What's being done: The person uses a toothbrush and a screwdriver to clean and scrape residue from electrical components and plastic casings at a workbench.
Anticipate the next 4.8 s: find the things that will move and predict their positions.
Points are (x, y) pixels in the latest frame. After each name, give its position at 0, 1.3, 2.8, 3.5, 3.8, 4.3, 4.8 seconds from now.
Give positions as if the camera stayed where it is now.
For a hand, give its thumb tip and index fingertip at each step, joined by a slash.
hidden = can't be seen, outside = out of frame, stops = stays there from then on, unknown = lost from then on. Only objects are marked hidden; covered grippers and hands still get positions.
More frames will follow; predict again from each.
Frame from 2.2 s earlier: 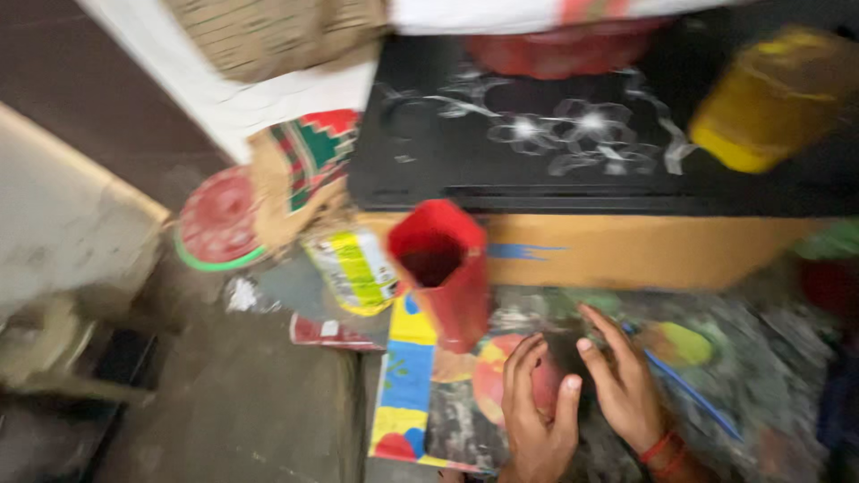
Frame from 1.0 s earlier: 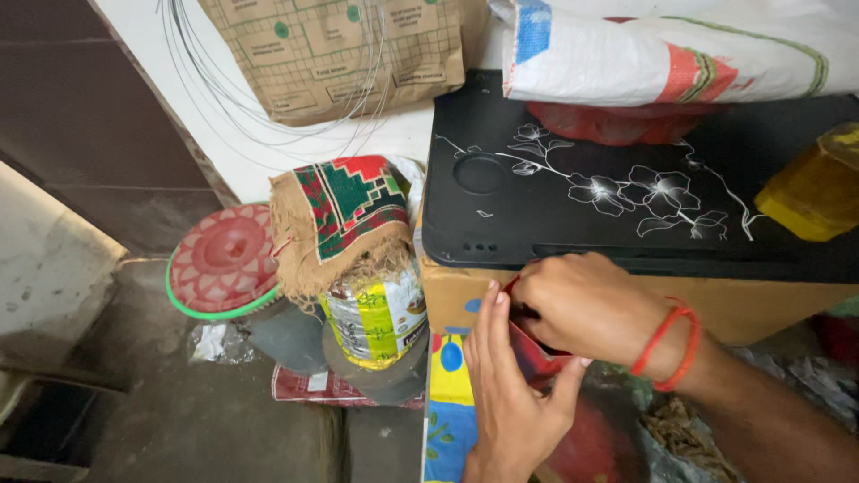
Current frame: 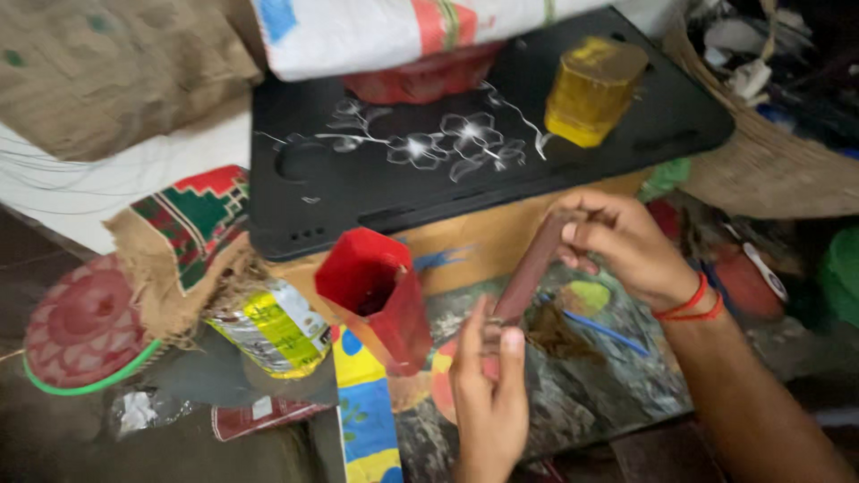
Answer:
reddish-brown rectangular bar: (532, 266) (526, 323) (528, 325) (523, 339) (516, 336) (540, 338) (518, 336)
blue toothbrush: (604, 331) (623, 306) (564, 358) (578, 310) (553, 341) (565, 304) (554, 311)
left hand: (514, 337)/(491, 304) (511, 352)/(529, 356) (526, 366)/(516, 343) (512, 384)/(506, 354) (505, 376)/(502, 352) (529, 378)/(527, 355) (513, 365)/(501, 347)
right hand: (568, 231)/(548, 229) (640, 335)/(637, 311) (600, 383)/(569, 344) (599, 330)/(590, 306) (571, 355)/(564, 336) (550, 332)/(555, 316) (559, 342)/(563, 317)

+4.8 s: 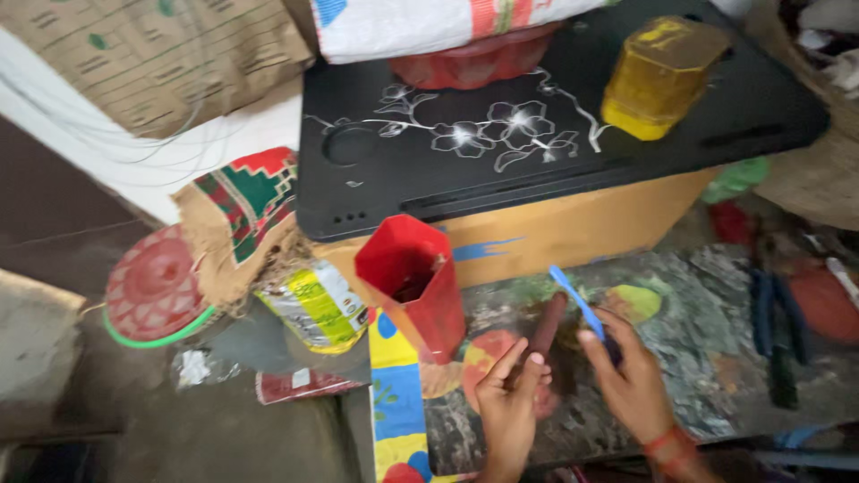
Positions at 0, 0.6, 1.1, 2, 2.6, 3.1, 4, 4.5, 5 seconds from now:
reddish-brown rectangular bar: (545, 331) (533, 333) (539, 332) (535, 340) (530, 342) (541, 342) (545, 324) (555, 348) (537, 333)
blue toothbrush: (585, 309) (582, 343) (575, 362) (599, 329) (632, 307) (643, 324) stops
dirty brown rag: (597, 334) (597, 334) (597, 334) (597, 334) (597, 334) (593, 338) (558, 362) (590, 330) (565, 354)
left hand: (536, 361)/(526, 341) (535, 364)/(511, 342) (536, 371)/(500, 343) (519, 366)/(526, 359) (533, 371)/(536, 352) (546, 370)/(544, 349) (539, 366)/(546, 348) (530, 357)/(550, 346) (553, 378)/(539, 352)
right hand: (588, 342)/(595, 316) (601, 370)/(594, 340) (600, 385)/(584, 359) (619, 352)/(612, 329) (645, 323)/(652, 310) (588, 356)/(577, 339) (575, 387)/(563, 372) (571, 347)/(568, 342) (569, 377)/(560, 355)

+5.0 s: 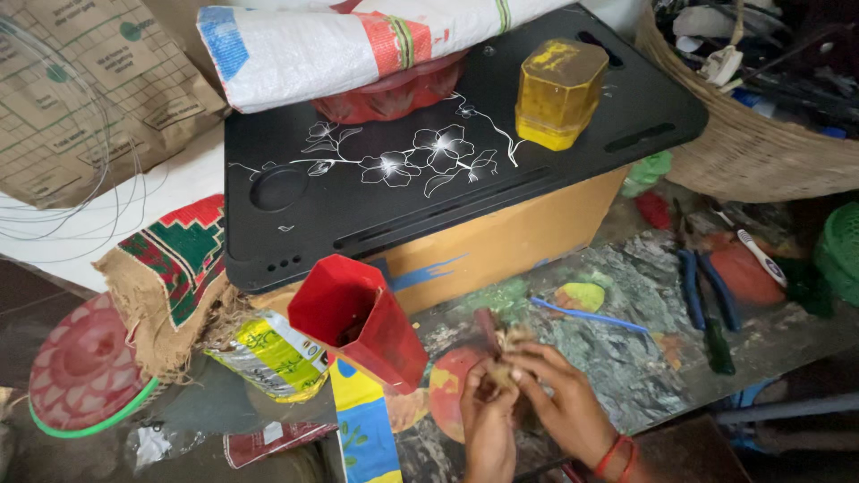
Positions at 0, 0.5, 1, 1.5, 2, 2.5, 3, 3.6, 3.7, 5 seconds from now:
dirty brown rag: (509, 360) (513, 357) (525, 375) (528, 362) (519, 382) (523, 349) (527, 330) (529, 336) (528, 343) (528, 343)
left hand: (511, 383)/(496, 359) (526, 389)/(510, 372) (506, 384)/(504, 364) (508, 384)/(500, 369) (530, 399)/(518, 373) (529, 384)/(523, 367) (509, 363)/(501, 348) (523, 368)/(503, 350) (530, 370)/(508, 350) (566, 362)/(547, 350)
right hand: (522, 380)/(511, 360) (536, 383)/(526, 358) (540, 396)/(535, 381) (536, 384)/(534, 369) (529, 399)/(526, 386) (543, 361)/(540, 347) (547, 334)/(547, 322) (543, 340)/(545, 323) (540, 342)/(539, 331) (626, 263)/(635, 253)

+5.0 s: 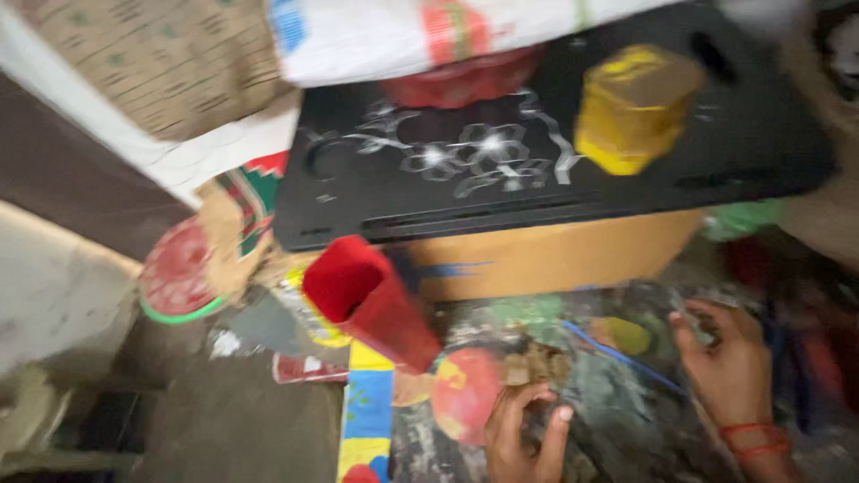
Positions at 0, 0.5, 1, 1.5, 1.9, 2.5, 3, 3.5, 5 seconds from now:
red octagonal plastic container: (365, 301) (365, 301) (365, 304) (341, 306) (341, 318) (361, 311) stops
reddish-brown rectangular bar: hidden hidden hidden hidden hidden (279, 289) (478, 364) (540, 408) (575, 371)
blue toothbrush: (623, 357) (623, 357) (623, 357) (623, 357) (623, 357) (623, 357) (623, 357) (623, 357) (630, 445)
left hand: (563, 411)/(545, 391) (414, 402)/(390, 395) (392, 369)/(327, 336) (400, 355)/(310, 314) (399, 351)/(318, 311) (383, 371)/(291, 330) (459, 397)/(452, 363) (547, 427)/(550, 405) (557, 366)/(563, 357)
right hand: (677, 318)/(693, 309) (486, 292)/(493, 274) (426, 277)/(427, 263) (373, 354)/(376, 335) (373, 333)/(376, 325) (303, 288)/(298, 279) (532, 388)/(517, 360) (571, 452)/(553, 440) (665, 467)/(643, 431)

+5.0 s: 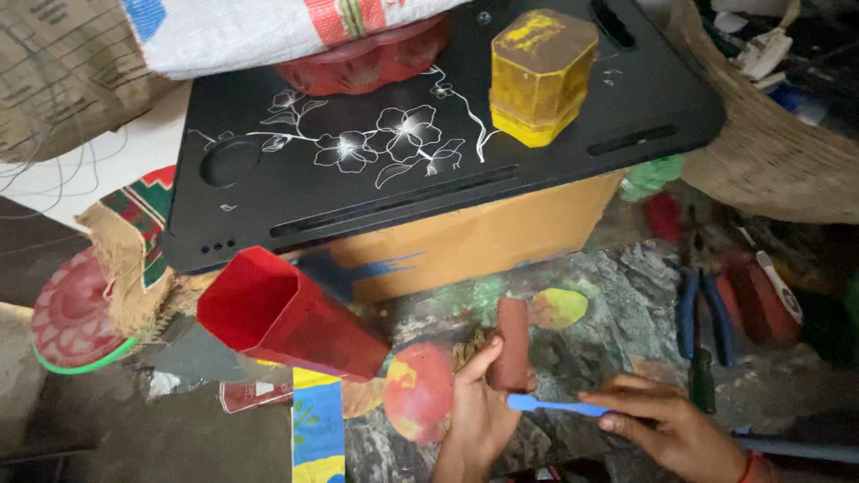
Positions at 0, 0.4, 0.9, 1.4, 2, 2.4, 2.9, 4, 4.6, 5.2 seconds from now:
reddish-brown rectangular bar: (511, 345) (492, 344) (484, 334) (503, 341) (501, 364) (474, 395) (458, 391) (522, 361) (494, 371) (455, 358)
blue toothbrush: (570, 407) (550, 365) (565, 318) (567, 378) (567, 337) (541, 325) (566, 332) stops
dirty brown rag: (472, 352) (472, 352) (472, 352) (472, 352) (472, 352) (472, 352) (477, 365) (529, 400) (514, 422) (497, 381)
left hand: (494, 342)/(499, 333) (478, 338)/(492, 324) (467, 340)/(490, 332) (492, 367)/(499, 331) (506, 390)/(477, 342) (480, 433)/(441, 382) (475, 421)/(442, 373) (486, 367)/(524, 367) (476, 359)/(504, 329) (434, 367)/(443, 333)
right hand: (603, 421)/(581, 390) (583, 378)/(565, 354) (588, 344)/(575, 315) (596, 387)/(577, 358) (593, 366)/(578, 338) (557, 340)/(552, 313) (490, 362)/(477, 344) (542, 434)/(530, 420) (530, 440)/(515, 427) (514, 409)/(514, 400)

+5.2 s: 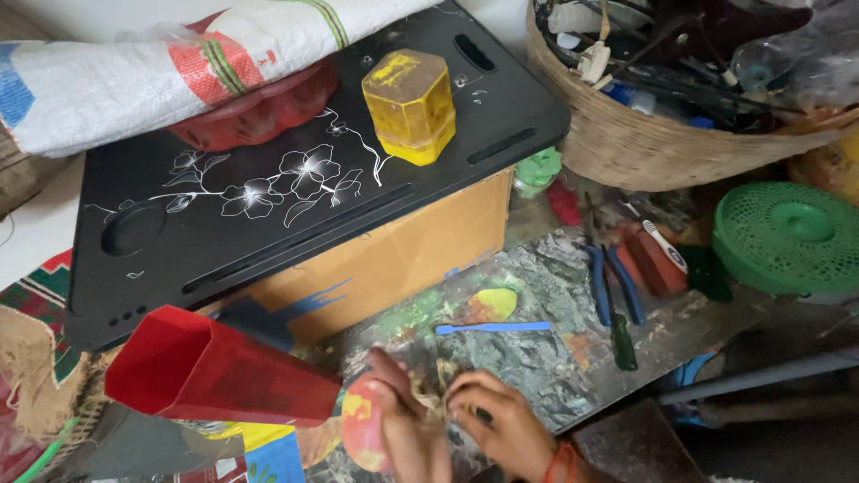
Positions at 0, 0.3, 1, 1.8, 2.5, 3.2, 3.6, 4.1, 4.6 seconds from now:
red octagonal plastic container: (215, 370) (215, 370) (215, 370) (215, 370) (215, 370) (229, 399) (272, 410) (316, 426) (316, 444)
reddish-brown rectangular bar: (396, 378) (382, 379) (631, 287) hidden hidden hidden hidden hidden hidden
dirty brown rag: (438, 389) (421, 347) (440, 338) stops
left hand: (376, 392)/(382, 357) (368, 379)/(371, 354) (510, 285)/(552, 277) (527, 307)/(549, 298) (344, 436)/(368, 405) (279, 438)/(107, 401) (312, 435)/(190, 399) (356, 459)/(241, 418) (378, 467)/(256, 441)
right hand: (456, 410)/(454, 401) (448, 377)/(444, 351) (623, 306)/(642, 291) (580, 282)/(603, 232) (372, 345)/(371, 301) (259, 369)/(237, 334) (309, 389)/(289, 349) (360, 409)/(338, 368) (360, 473)/(318, 446)

